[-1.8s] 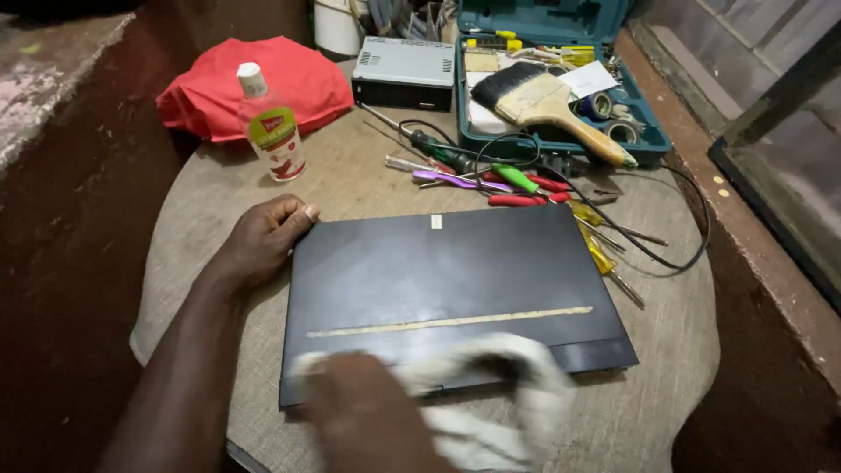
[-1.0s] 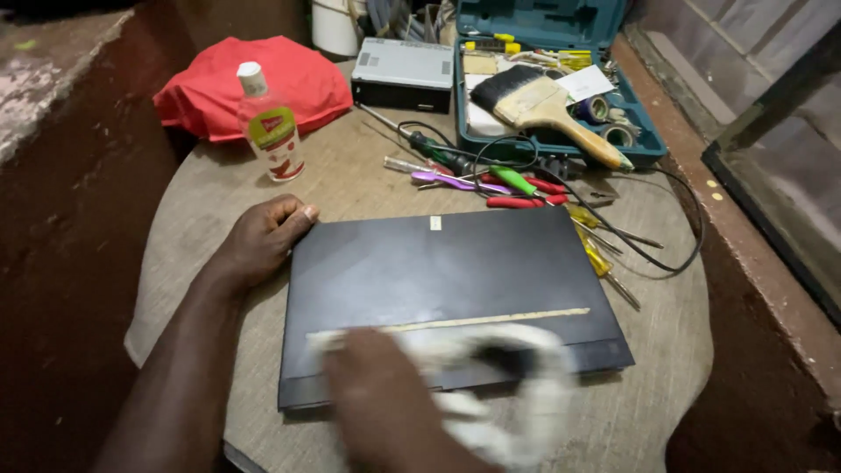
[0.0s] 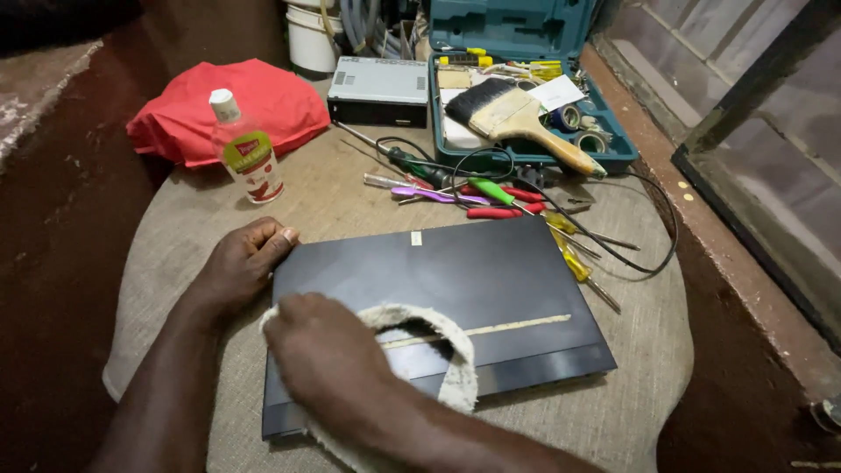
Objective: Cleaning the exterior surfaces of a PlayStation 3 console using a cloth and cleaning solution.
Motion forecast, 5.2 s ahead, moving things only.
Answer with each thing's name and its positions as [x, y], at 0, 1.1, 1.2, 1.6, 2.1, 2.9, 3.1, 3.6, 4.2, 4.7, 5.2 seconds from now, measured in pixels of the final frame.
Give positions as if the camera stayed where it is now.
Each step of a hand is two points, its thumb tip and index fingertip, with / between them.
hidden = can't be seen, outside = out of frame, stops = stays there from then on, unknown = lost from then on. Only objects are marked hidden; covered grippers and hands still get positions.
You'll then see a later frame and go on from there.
off-white cleaning cloth: [420, 348] [427, 344] [422, 337] [427, 344] [364, 350] [578, 408] [571, 353] [571, 370] [582, 286] [546, 273] [442, 342]
left hand: [296, 232]/[273, 259] [263, 216]/[292, 223] [264, 214]/[290, 222] [262, 216]/[286, 219] [265, 219]/[284, 222] [283, 241]/[284, 242] [284, 240]/[285, 239] [282, 235]/[284, 229] [284, 234]/[284, 231] [286, 238]/[288, 234] [285, 241]/[281, 246]
right hand: [281, 351]/[289, 350] [283, 401]/[269, 390] [267, 374]/[269, 359] [292, 409]/[290, 403] [325, 252]/[328, 261] [561, 305]/[548, 298] [519, 226]/[528, 253] [524, 261]/[518, 241] [457, 230]/[447, 221] [398, 228]/[396, 237] [279, 338]/[284, 342]

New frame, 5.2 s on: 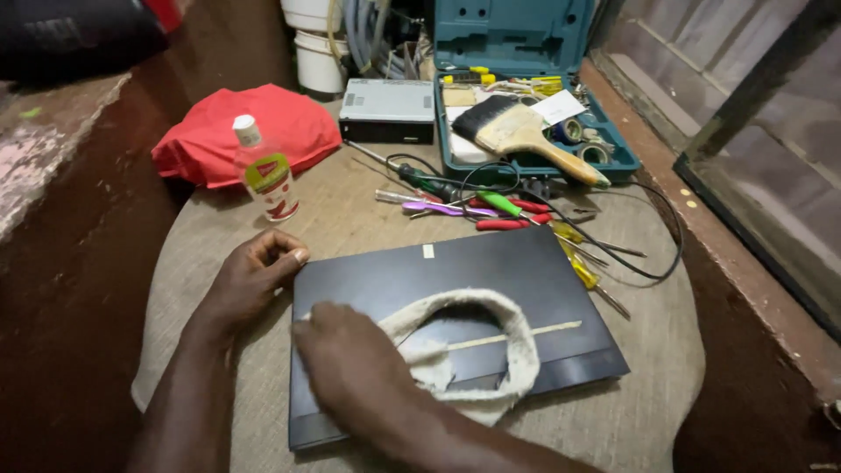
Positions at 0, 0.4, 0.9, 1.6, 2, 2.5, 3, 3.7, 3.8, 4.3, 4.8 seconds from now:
off-white cleaning cloth: [460, 348] [641, 351] [609, 367] [601, 372] [579, 383] [635, 431] [408, 454] [339, 403] [351, 382] [326, 428] [331, 441]
left hand: [306, 254]/[302, 259] [304, 253]/[300, 258] [302, 255]/[298, 259] [297, 255]/[296, 257] [294, 252]/[293, 254] [297, 253]/[301, 248] [419, 449]/[420, 416] [308, 319]/[308, 303] [316, 279]/[317, 275] [295, 347]/[298, 350] [287, 359]/[305, 363]
right hand: [304, 347]/[308, 351] [533, 302]/[524, 300] [481, 337]/[482, 346] [481, 306]/[480, 333] [553, 270]/[567, 284] [671, 392]/[650, 351] [438, 445]/[429, 395] [553, 307]/[561, 280] [547, 307]/[556, 285] [546, 308]/[559, 291] [553, 307]/[562, 295]

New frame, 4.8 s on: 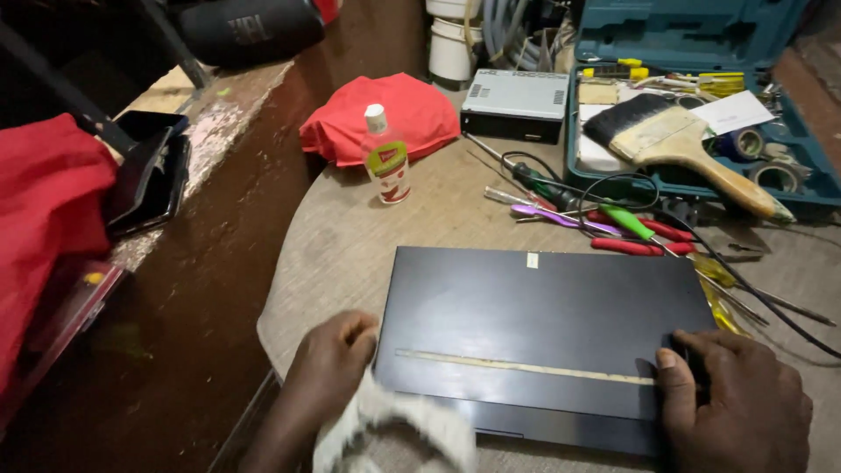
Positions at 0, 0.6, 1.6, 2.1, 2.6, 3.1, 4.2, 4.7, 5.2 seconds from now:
flat black Samsung disc player: [536, 340] [533, 337] [502, 371] [487, 363] [487, 363] [487, 363] [473, 318] [457, 311] [457, 311]
off-white cleaning cloth: [394, 420] [400, 445] [431, 448] [470, 472] outside [491, 451] [596, 434] [653, 448] [670, 457]
left hand: [369, 334]/[383, 342] [363, 369]/[380, 376] [385, 367]/[382, 373] [421, 387]/[420, 413] [467, 389]/[453, 438] [492, 412]/[478, 391] [473, 339]/[468, 298] [476, 337]/[465, 292] [479, 338]/[466, 290]
right hand: [664, 349]/[679, 338] [674, 348]/[680, 334] [602, 395]/[623, 362] [592, 397]/[618, 363] [580, 393]/[599, 361] [501, 439]/[499, 391] [600, 322]/[598, 331] [504, 377]/[518, 383] [505, 377]/[521, 388]

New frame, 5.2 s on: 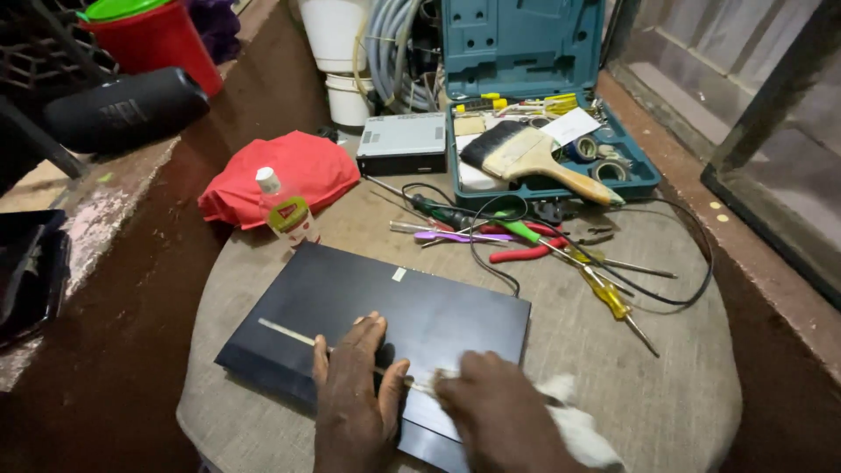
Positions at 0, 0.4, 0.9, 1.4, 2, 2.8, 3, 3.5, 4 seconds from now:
flat black Samsung disc player: [378, 343] [378, 343] [372, 346] [365, 333] [392, 341] [421, 303] [438, 291] [442, 286] [438, 281]
off-white cleaning cloth: [576, 427] [584, 453] [533, 437] [540, 432] outside [697, 360] [540, 381] [466, 392] [524, 361]
left hand: [403, 365]/[382, 323] [399, 364]/[380, 323] [402, 367]/[379, 319] [239, 338]/[202, 317] [179, 403]/[178, 368] [278, 364]/[256, 310] [287, 365]/[271, 320] [286, 373]/[271, 321] [281, 369]/[267, 313]
right hand: [432, 396]/[450, 402] [457, 428]/[451, 409] [531, 339]/[518, 357] [526, 333]/[523, 315] [561, 380]/[550, 364] [571, 246]/[568, 211] [420, 312]/[390, 275] [305, 373]/[286, 335] [349, 343]/[320, 310]

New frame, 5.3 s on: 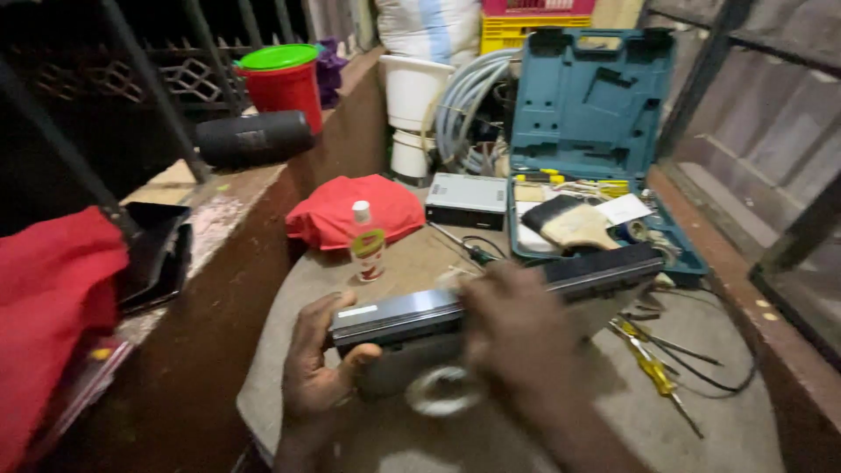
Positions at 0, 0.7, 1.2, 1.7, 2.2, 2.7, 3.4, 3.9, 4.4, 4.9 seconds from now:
flat black Samsung disc player: [497, 318] [486, 314] [496, 329] [464, 343] [453, 338] [451, 353] [456, 352] [453, 359] stops
off-white cleaning cloth: [444, 390] [397, 394] [629, 244] [583, 309] [543, 401] [538, 406] [533, 456] [538, 458] [554, 438] [545, 446]
left hand: [370, 352]/[351, 298] [363, 349]/[349, 304] [386, 369]/[379, 312] [359, 372]/[356, 347] [331, 371]/[331, 342] [322, 369]/[338, 350] [321, 362]/[339, 347] [304, 376]/[331, 354] stops
right hand: [479, 328]/[460, 285] [430, 342]/[423, 310] [646, 255]/[635, 239] [605, 231]/[606, 217] [405, 338]/[401, 316] [409, 341]/[392, 333] outside/[387, 460] outside [417, 394]/[411, 376] [396, 460]/[396, 439]

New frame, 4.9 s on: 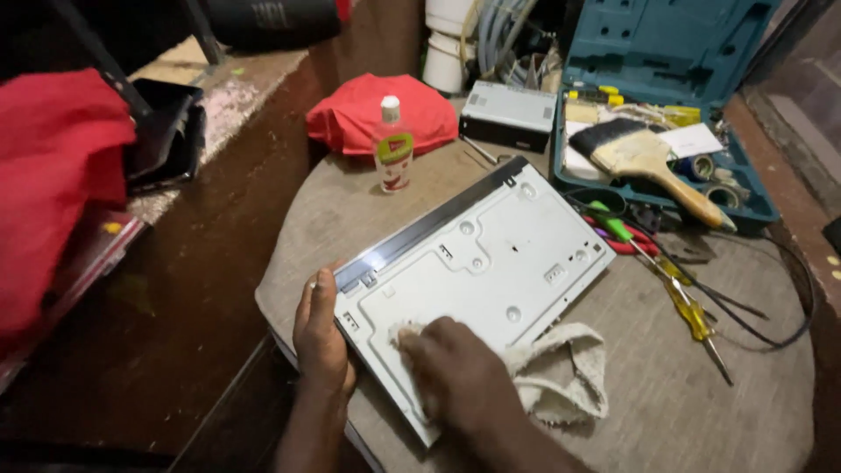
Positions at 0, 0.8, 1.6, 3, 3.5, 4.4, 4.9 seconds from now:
flat black Samsung disc player: [470, 281] [464, 287] [461, 283] [458, 291] [458, 293] [461, 277] [462, 276]
off-white cleaning cloth: [559, 372] [590, 342] [552, 324] [602, 308] [629, 313] [549, 362] [516, 369]
left hand: [319, 277]/[342, 264] [348, 280]/[344, 270] [346, 274]/[345, 269] [338, 282]/[341, 272] stops
right hand: [406, 366]/[406, 348] [466, 277]/[477, 298] [411, 281]/[402, 278] [539, 195]/[531, 197] [542, 302]/[527, 298] [395, 372]/[408, 381] [364, 359]/[367, 349]

